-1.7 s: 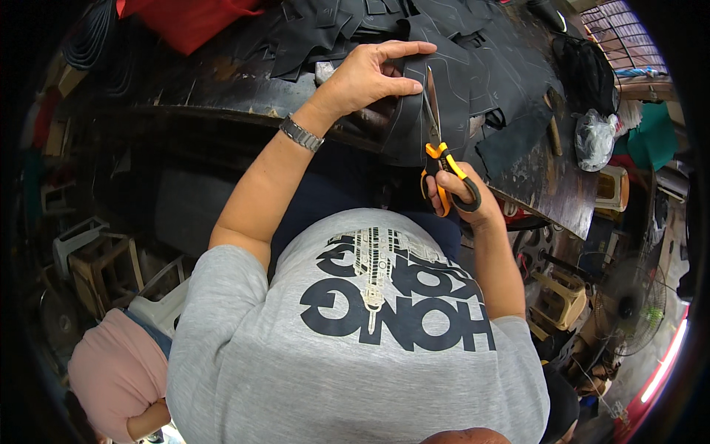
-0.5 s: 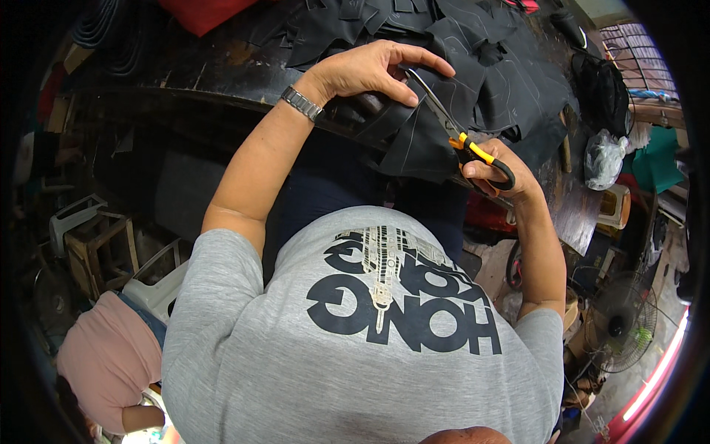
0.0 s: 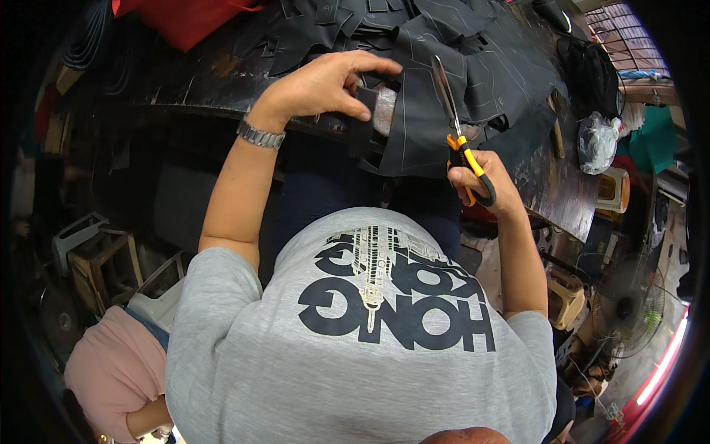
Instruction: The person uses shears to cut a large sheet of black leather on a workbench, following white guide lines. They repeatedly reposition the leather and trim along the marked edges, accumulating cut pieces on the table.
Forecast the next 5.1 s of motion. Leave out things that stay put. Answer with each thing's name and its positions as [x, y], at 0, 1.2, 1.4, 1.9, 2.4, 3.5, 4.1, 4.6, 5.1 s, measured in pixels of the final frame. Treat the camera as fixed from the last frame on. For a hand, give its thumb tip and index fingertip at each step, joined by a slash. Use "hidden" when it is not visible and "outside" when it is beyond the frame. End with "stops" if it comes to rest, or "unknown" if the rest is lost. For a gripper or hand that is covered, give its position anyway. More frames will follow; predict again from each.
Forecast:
orange and black shears: [457, 135] [421, 173] [420, 179] [422, 176] [422, 174] [425, 175] [429, 166] [424, 170] [427, 160]
left hand: [367, 113]/[399, 75] [409, 128]/[408, 69] [406, 132]/[404, 70] [407, 137]/[407, 72] [410, 139]/[409, 72] [409, 143]/[413, 77] [415, 131]/[420, 68] [411, 123]/[416, 68] [413, 128]/[415, 65]
right hand: [443, 172]/[454, 178] [408, 208]/[405, 209] [403, 214]/[407, 214] [404, 209]/[408, 215] [403, 208]/[412, 215] [400, 209]/[408, 217] [407, 197]/[412, 207] [400, 202]/[408, 214] [405, 189]/[411, 202]

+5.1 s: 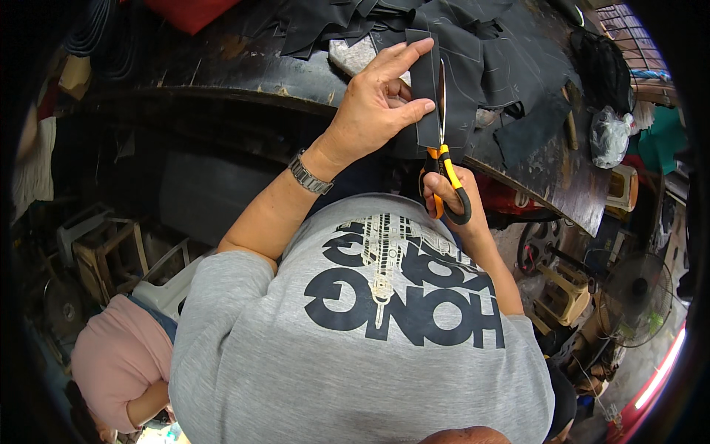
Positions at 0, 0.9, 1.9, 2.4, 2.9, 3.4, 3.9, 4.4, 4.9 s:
orange and black shears: [443, 143] [441, 132] [440, 133] [436, 133] [537, 116] [543, 122] [543, 121] [542, 120] [528, 128]
large black leather sheet with white lines: [463, 75] [462, 73] [461, 77] [460, 74] [481, 68] [481, 68] [478, 77] [490, 79] [477, 64]
black leather strip: [424, 84] [423, 85] [423, 98] [419, 101] [436, 46] [419, 13] hidden hidden hidden
left hand: [430, 109]/[433, 46] [428, 102]/[425, 51] [429, 118]/[426, 65] [423, 117]/[421, 67] [436, 65]/[445, 30] [429, 33]/[436, 0] [440, 122]/[443, 61] [444, 103]/[453, 58] [451, 91]/[445, 29]
right hand: [421, 172]/[426, 187] [420, 162]/[426, 179] [416, 162]/[426, 181] [412, 161]/[427, 182] [504, 116]/[503, 122] [515, 119]/[515, 122] [513, 115]/[513, 123] [512, 113]/[512, 125] [493, 139]/[492, 137]

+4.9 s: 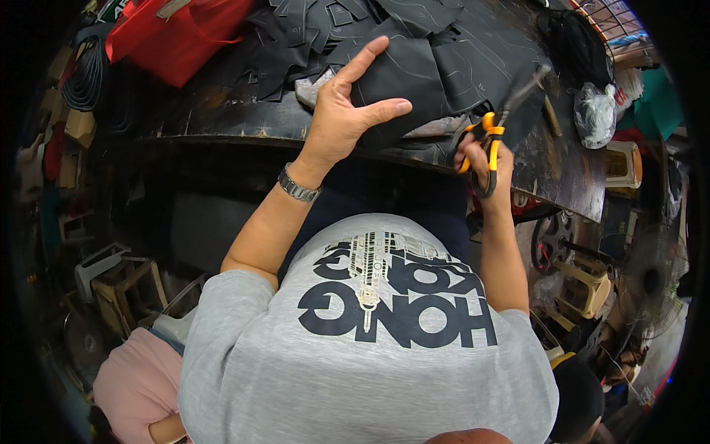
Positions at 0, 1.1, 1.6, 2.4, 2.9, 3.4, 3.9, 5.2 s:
orange and black shears: [496, 124] [466, 151] [438, 150] [437, 154] [435, 150] [441, 142] [440, 139] [452, 156]
large black leather sheet with white lines: [405, 78] [413, 63] [409, 49] [401, 41] [402, 46] [406, 56] [405, 53] [408, 63]
left hand: [404, 107]/[389, 48] [423, 92]/[428, 58] [432, 103]/[424, 56] [431, 96]/[417, 48] [430, 97]/[417, 50] [436, 114]/[425, 66] [437, 117]/[425, 70] [417, 115]/[417, 88]
right hand: [462, 143]/[463, 142] [449, 183]/[428, 181] [418, 179]/[410, 183] [407, 179]/[413, 192] [411, 175]/[417, 193] [416, 162]/[421, 185] [419, 160]/[421, 182] [437, 182]/[431, 195]

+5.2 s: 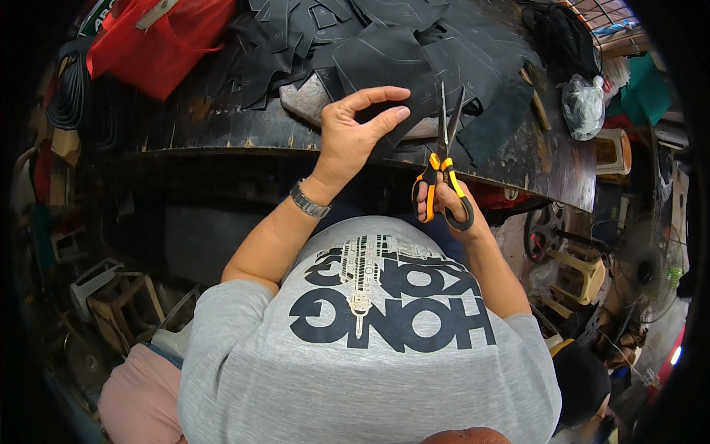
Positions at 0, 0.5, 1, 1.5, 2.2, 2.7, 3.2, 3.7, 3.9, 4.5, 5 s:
orange and black shears: [443, 157] [435, 175] [434, 178] [430, 175] [432, 169] [434, 169] [425, 174] [416, 180] [416, 179] [508, 68] [508, 65]
large black leather sheet with white lines: [397, 67] [404, 91] [400, 90] [392, 89] [399, 94] [401, 102] [388, 93] [383, 90] [367, 71] [372, 64] [369, 64]
left hand: [406, 117]/[405, 90] [403, 131]/[397, 79] [400, 131]/[393, 80] [394, 130]/[386, 78] [398, 140]/[387, 81] [400, 155]/[391, 91] [385, 144]/[383, 106] [364, 125]/[372, 77] [353, 99]/[356, 52] [368, 97]/[370, 74] [371, 101]/[372, 76]
right hand: [429, 184]/[423, 196] [421, 207]/[417, 210] [414, 208]/[418, 217] [412, 206]/[420, 219] [409, 198]/[415, 209] [410, 195]/[415, 208] [417, 207]/[418, 220] [418, 219]/[422, 217] [420, 222]/[426, 215] [478, 65]/[474, 69] [479, 67]/[475, 73]

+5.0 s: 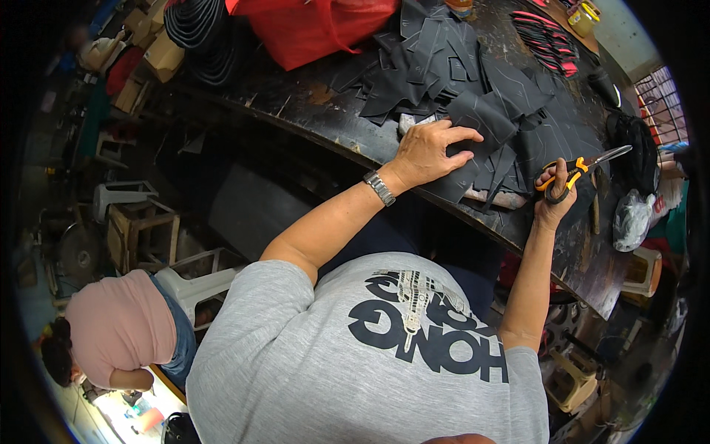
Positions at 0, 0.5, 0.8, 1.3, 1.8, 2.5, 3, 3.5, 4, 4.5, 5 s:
orange and black shears: [584, 166] [582, 166] [577, 166] [534, 197] [484, 226] [484, 231] [484, 232] [481, 236] [480, 227] [476, 232] [485, 235]
large black leather sheet with white lines: [479, 127] [482, 129] [477, 128] [487, 140] [476, 154] [477, 159] [475, 159] [474, 156] [478, 158] [483, 161] [490, 156]
left hand: [470, 158]/[479, 138] [462, 158]/[485, 137] [461, 158]/[480, 136] [470, 175]/[482, 129] [460, 188]/[487, 143] [466, 193]/[492, 145] [462, 193]/[490, 145] [460, 190]/[486, 143] [468, 200]/[494, 141] [479, 204]/[496, 140] [483, 183]/[493, 127]
right hand: [561, 161]/[556, 165] [557, 159]/[554, 163] [550, 160]/[550, 162] [525, 219]/[511, 226] [477, 263]/[476, 263] [479, 270]/[471, 264] [479, 267]/[475, 270] [466, 268]/[474, 275] [474, 255]/[466, 262] [452, 251]/[454, 267] [465, 243]/[461, 258]

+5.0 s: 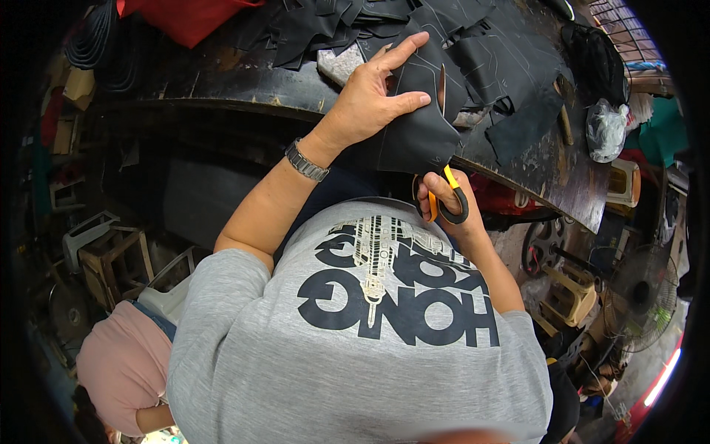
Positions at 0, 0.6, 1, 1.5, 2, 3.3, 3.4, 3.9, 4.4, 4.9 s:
orange and black shears: [444, 161] [439, 166] [425, 128] [421, 127] [425, 134] [412, 113] [411, 113] [405, 115] [476, 70] [471, 103]
large black leather sheet with white lines: [430, 72] [425, 76] [409, 77] [404, 80] [395, 85] [389, 74] [389, 73] [379, 74] [393, 95] [405, 66]
left hand: [428, 103]/[427, 41] [420, 107]/[422, 55] [386, 123]/[394, 88] [380, 120]/[390, 81] [358, 124]/[377, 90] [344, 127]/[372, 98] [343, 128]/[372, 98] [328, 128]/[357, 100] [376, 70]/[399, 55] [417, 123]/[426, 89]
right hand: [423, 174]/[423, 192] [411, 179]/[415, 195] [419, 156]/[410, 176] [416, 152]/[405, 169] [428, 164]/[439, 178] [430, 141]/[438, 156] [429, 140]/[435, 156] [402, 148]/[432, 155] [426, 92]/[429, 91] [428, 123]/[423, 126]

